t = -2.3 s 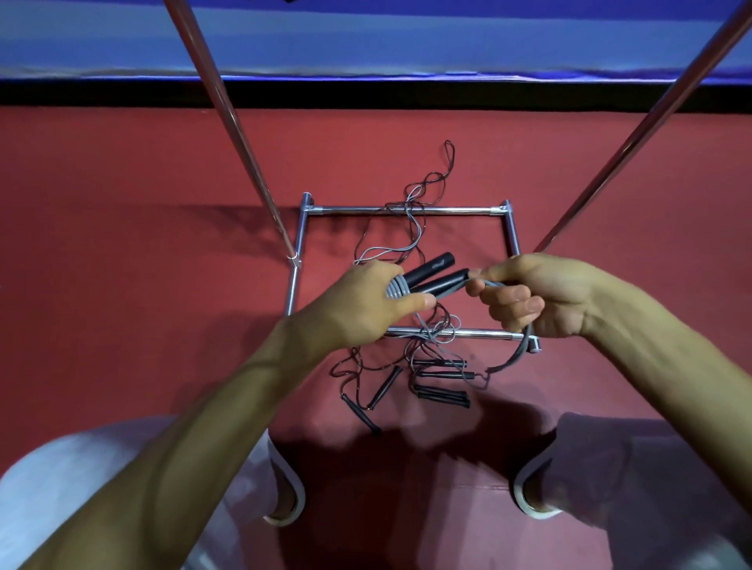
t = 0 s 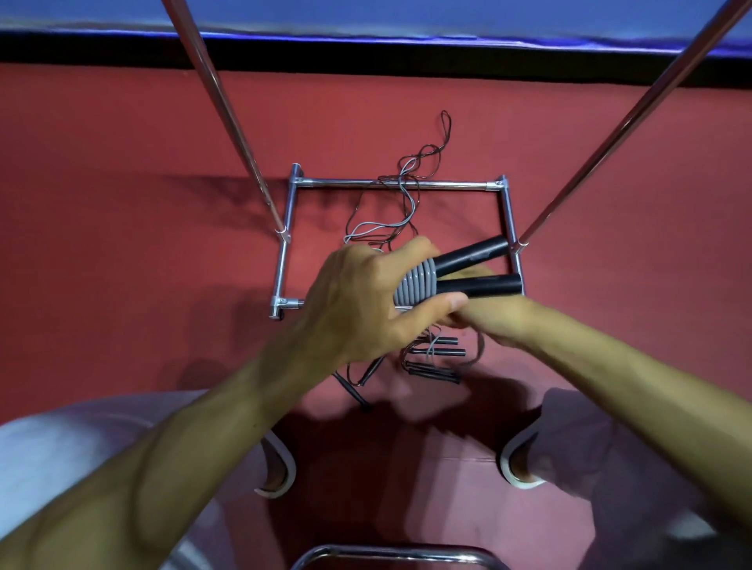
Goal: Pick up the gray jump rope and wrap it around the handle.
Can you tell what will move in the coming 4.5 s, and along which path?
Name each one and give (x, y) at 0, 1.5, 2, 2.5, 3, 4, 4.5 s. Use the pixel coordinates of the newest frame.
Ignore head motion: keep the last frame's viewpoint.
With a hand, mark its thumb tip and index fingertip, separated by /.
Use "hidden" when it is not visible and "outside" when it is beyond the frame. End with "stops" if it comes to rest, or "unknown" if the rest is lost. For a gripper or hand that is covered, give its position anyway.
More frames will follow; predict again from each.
gray jump rope with black handles: (423, 281) (367, 212) (377, 229) (382, 232) (409, 276) (435, 262) (412, 255)
left hand: (460, 290)/(426, 268) (378, 175)/(378, 229) (390, 192)/(384, 242) (397, 199)/(371, 252) (455, 309)/(402, 271) (446, 268)/(400, 303) (441, 264)/(433, 223)
right hand: (432, 297)/(443, 310) (459, 224)/(460, 226) (462, 234)/(464, 256) (450, 240)/(476, 277) (448, 258)/(451, 277) (446, 225)/(493, 266) (433, 281)/(462, 278)

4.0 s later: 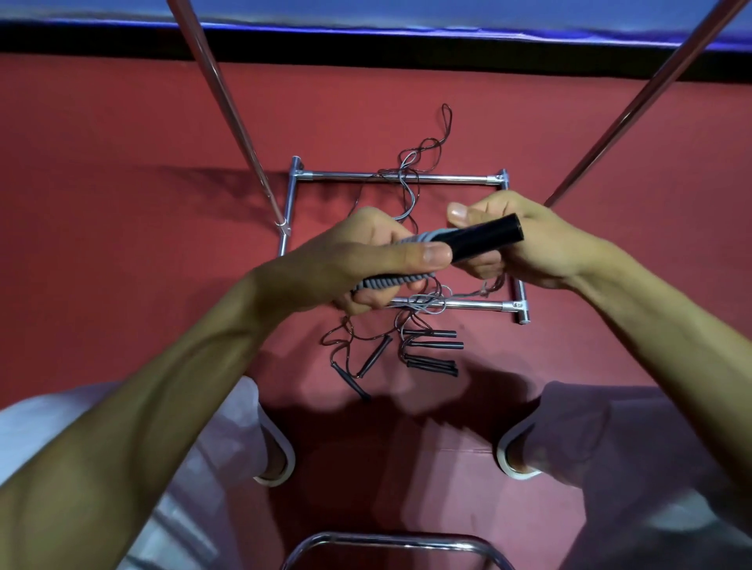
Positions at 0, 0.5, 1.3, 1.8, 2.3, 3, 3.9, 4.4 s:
gray jump rope with black handles: (429, 249) (407, 244) (388, 221) (365, 215) (373, 214) (393, 262) (401, 292) (395, 242)
left hand: (439, 254)/(394, 290) (434, 252)/(427, 212) (413, 205)/(392, 231) (388, 180)/(353, 217) (399, 193)/(376, 224) (440, 291)/(393, 257) (431, 286)/(386, 307) (421, 217)/(414, 251)
right hand: (440, 213)/(486, 253) (428, 270)/(456, 266) (443, 244)/(440, 260) (443, 230)/(450, 230) (449, 221)/(459, 255) (447, 244)/(443, 261) (452, 248)/(446, 255) (422, 233)/(457, 256)

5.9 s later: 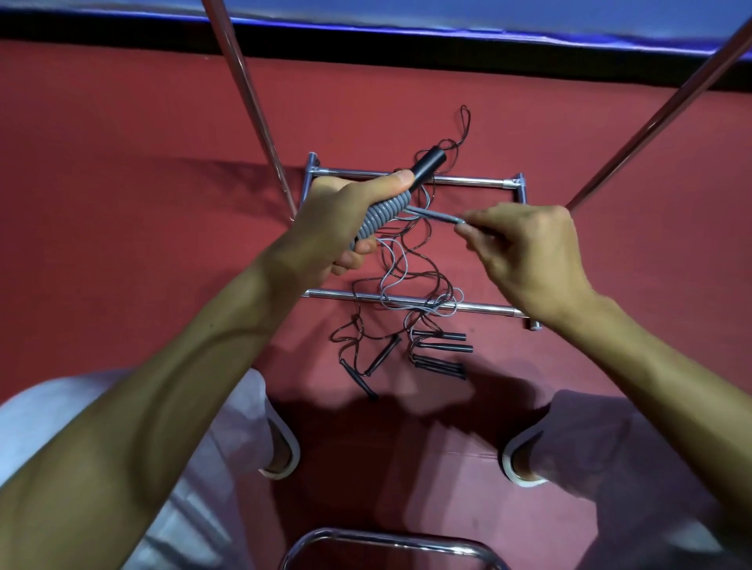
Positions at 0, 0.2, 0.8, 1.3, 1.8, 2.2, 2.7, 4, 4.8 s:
gray jump rope with black handles: (383, 212) (389, 220) (387, 220) (415, 271) (388, 325) (420, 283) (422, 259) (386, 203) (388, 211)
left hand: (415, 174)/(388, 206) (423, 191)/(394, 227) (423, 214)/(398, 234) (461, 294)/(413, 265) (432, 325)/(377, 324) (466, 286)/(407, 302) (468, 271)/(410, 278) (407, 191)/(407, 189) (416, 199)/(410, 196)
right hand: (464, 222)/(463, 227) (463, 235)/(448, 250) (471, 224)/(473, 258) (444, 249)/(443, 278) (444, 302)/(449, 293) (463, 242)/(481, 264) (445, 284)/(438, 275) (480, 218)/(471, 237) (477, 217)/(496, 236)

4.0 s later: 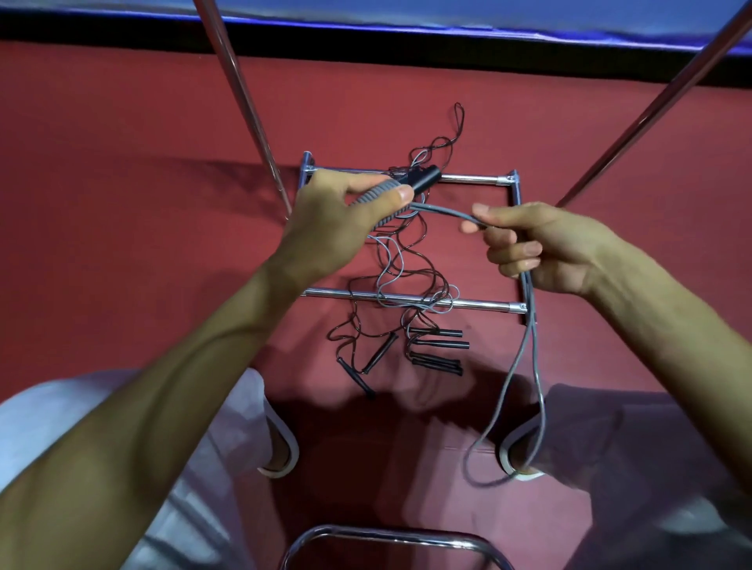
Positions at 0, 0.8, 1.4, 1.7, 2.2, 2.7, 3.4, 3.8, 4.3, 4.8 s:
gray jump rope with black handles: (381, 200) (383, 208) (384, 230) (404, 275) (411, 286) (415, 254) (385, 211) (375, 205) (374, 210) (384, 227)
left hand: (402, 188)/(402, 186) (411, 196)/(405, 193) (418, 231)/(364, 244) (437, 291)/(391, 278) (452, 306)/(378, 290) (455, 271)/(392, 282) (416, 172)/(387, 226) (402, 163)/(374, 220) (404, 169)/(375, 221) (412, 195)/(344, 242)
right hand: (474, 214)/(465, 233) (471, 213)/(490, 231) (459, 218)/(472, 255) (452, 242)/(462, 268) (470, 285)/(469, 276) (465, 230)/(486, 266) (446, 234)/(464, 238) (456, 220)/(436, 242) (460, 223)/(464, 247) (448, 250)/(459, 249)

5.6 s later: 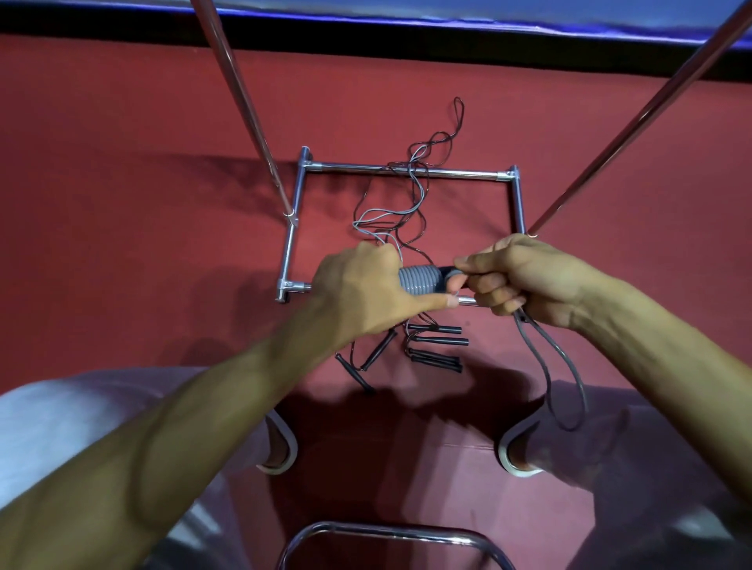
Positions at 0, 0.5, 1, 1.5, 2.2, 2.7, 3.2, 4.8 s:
gray jump rope with black handles: (411, 280) (401, 288) (414, 258) (394, 237) (383, 223) (400, 248) (393, 243) (402, 289)
left hand: (459, 297)/(384, 290) (452, 304)/(362, 294) (446, 242)/(408, 281) (418, 200)/(381, 265) (398, 172)/(368, 255) (442, 220)/(375, 259) (437, 210)/(391, 256) (447, 316)/(370, 290)
right hand: (454, 266)/(448, 291) (469, 288)/(469, 279) (467, 215)/(513, 267) (475, 220)/(496, 226) (449, 235)/(457, 250) (444, 234)/(466, 262) (431, 228)/(457, 265) (430, 301)/(445, 325)

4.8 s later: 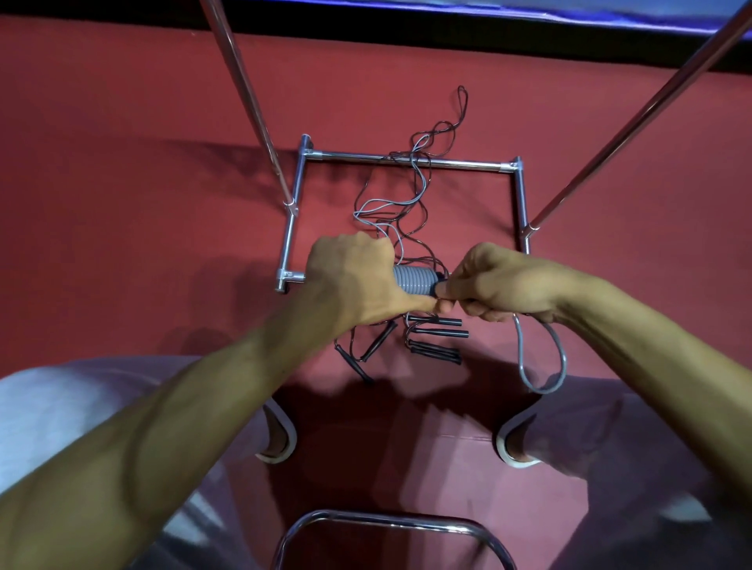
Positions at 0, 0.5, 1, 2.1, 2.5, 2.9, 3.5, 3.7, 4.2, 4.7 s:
gray jump rope with black handles: (408, 279) (416, 293) (411, 278) (440, 249) (433, 226) (410, 212) (410, 206) (410, 207) (405, 197) (400, 204)
right hand: (435, 291)/(450, 316) (470, 289)/(468, 291) (469, 275)/(450, 269) (455, 247)/(454, 253) (448, 231)/(456, 244) (458, 210)/(443, 209) (410, 224)/(424, 227) (409, 213)/(423, 223) (411, 234)/(415, 223) (419, 243)/(416, 208)

